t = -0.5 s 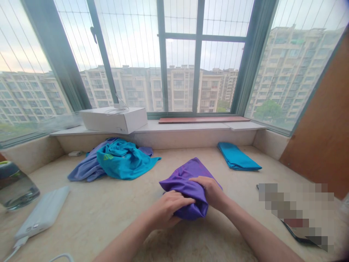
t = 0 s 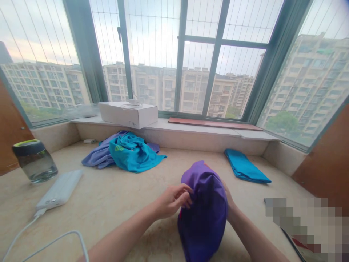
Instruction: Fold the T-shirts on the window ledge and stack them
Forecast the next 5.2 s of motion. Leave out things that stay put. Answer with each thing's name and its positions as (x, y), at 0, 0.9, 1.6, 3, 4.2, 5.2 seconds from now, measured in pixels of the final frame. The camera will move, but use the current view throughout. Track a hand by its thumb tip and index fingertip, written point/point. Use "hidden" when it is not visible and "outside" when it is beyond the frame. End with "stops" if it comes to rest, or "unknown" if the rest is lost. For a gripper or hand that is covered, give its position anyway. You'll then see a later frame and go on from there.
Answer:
purple T-shirt: (203, 210) (191, 207) (186, 203) (197, 187) hidden (119, 147)
turquoise marathon T-shirt: (246, 167) (246, 167) (246, 167) (246, 167) (249, 163) (197, 183)
left hand: (189, 195)/(194, 197) (181, 179)/(185, 193) (189, 192)/(190, 178) (188, 210)/(188, 175) unknown
right hand: (207, 180)/(202, 168) (199, 189)/(189, 182) (190, 193)/(187, 187) (206, 190)/(199, 177) (233, 171)/(235, 169) (199, 187)/(199, 183)

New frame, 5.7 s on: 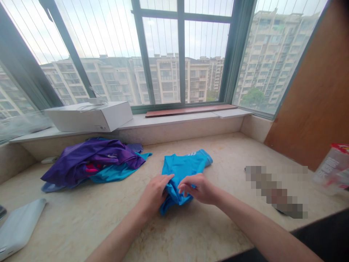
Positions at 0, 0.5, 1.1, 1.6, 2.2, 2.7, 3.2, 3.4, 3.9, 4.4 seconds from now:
turquoise marathon T-shirt: (180, 178) (157, 177) (132, 175) (126, 182) stops
blue T-shirt with dark blue pattern: (203, 157) (192, 163) (185, 164) (185, 190) (176, 182) (179, 183) (174, 176) (166, 179) (177, 185) (195, 204)
right hand: (182, 185)/(180, 191) (199, 164)/(198, 157) (197, 159)/(198, 165) (181, 171)/(181, 166) (179, 175)/(180, 183) (199, 159)/(200, 172) (218, 145)/(217, 153) (194, 166)/(193, 158) (182, 170)/(182, 178) (189, 175)/(185, 157)

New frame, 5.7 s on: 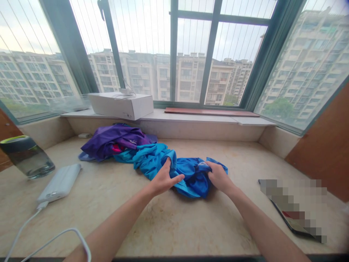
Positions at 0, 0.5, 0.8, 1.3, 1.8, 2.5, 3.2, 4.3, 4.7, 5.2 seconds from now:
turquoise marathon T-shirt: (152, 159) (152, 159) (152, 159) (167, 167) (203, 166) (199, 179) (195, 159) (127, 142) (126, 140) (123, 145)
blue T-shirt with dark blue pattern: (194, 176) (192, 176) (156, 156) (106, 128) stops
left hand: (183, 177)/(175, 155) (174, 162)/(174, 164) unknown
right hand: (207, 171)/(198, 165) (212, 162)/(206, 156) (206, 163)/(201, 161) (204, 165)/(198, 165) (212, 159)/(206, 156) (189, 182)/(187, 177) (227, 148)/(222, 156) (206, 163)/(198, 165) (203, 165)/(197, 170) (201, 169)/(200, 162)

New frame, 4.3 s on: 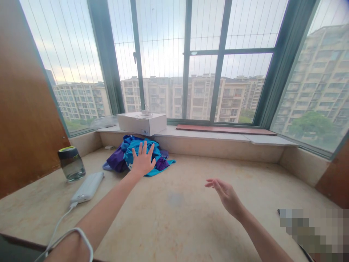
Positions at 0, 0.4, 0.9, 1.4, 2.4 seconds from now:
left hand: (153, 157)/(152, 144) (147, 158)/(146, 152) (186, 180)/(178, 184) (191, 201)/(183, 209) (189, 200)/(181, 208)
right hand: (213, 181)/(206, 183) (211, 182)/(205, 187) (209, 187)/(209, 180) (206, 189)/(204, 196) (207, 189)/(205, 197)

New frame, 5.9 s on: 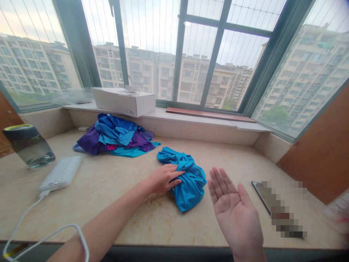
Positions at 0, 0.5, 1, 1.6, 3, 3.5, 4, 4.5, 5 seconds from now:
turquoise marathon T-shirt: (185, 177) (183, 177) (204, 181) (195, 185) (210, 158) (202, 167) (186, 189) (166, 204) (166, 204)
left hand: (182, 182)/(187, 174) (181, 182)/(188, 166) (178, 182)/(182, 162) (191, 175)/(191, 164) (183, 155)/(184, 156) unknown
right hand: (241, 182)/(223, 171) (188, 185)/(190, 169) unknown

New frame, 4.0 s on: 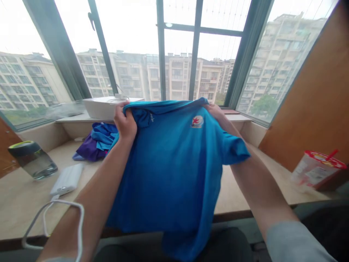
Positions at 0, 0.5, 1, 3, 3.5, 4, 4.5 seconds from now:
turquoise marathon T-shirt: (169, 171) (155, 183) (155, 183) (176, 186) (179, 172) (177, 178) (177, 181)
left hand: (140, 115)/(142, 114) (221, 171)/(224, 164) (255, 225)/(247, 221) (159, 154)/(158, 152) (169, 145)/(167, 142) (166, 149)/(165, 143) (164, 175)/(163, 166)
right hand: (193, 108)/(195, 111) (185, 138)/(184, 139) (177, 142)/(176, 143) (202, 158)/(203, 154) (182, 144)/(184, 140) (182, 145)/(185, 142) (198, 175)/(197, 165)

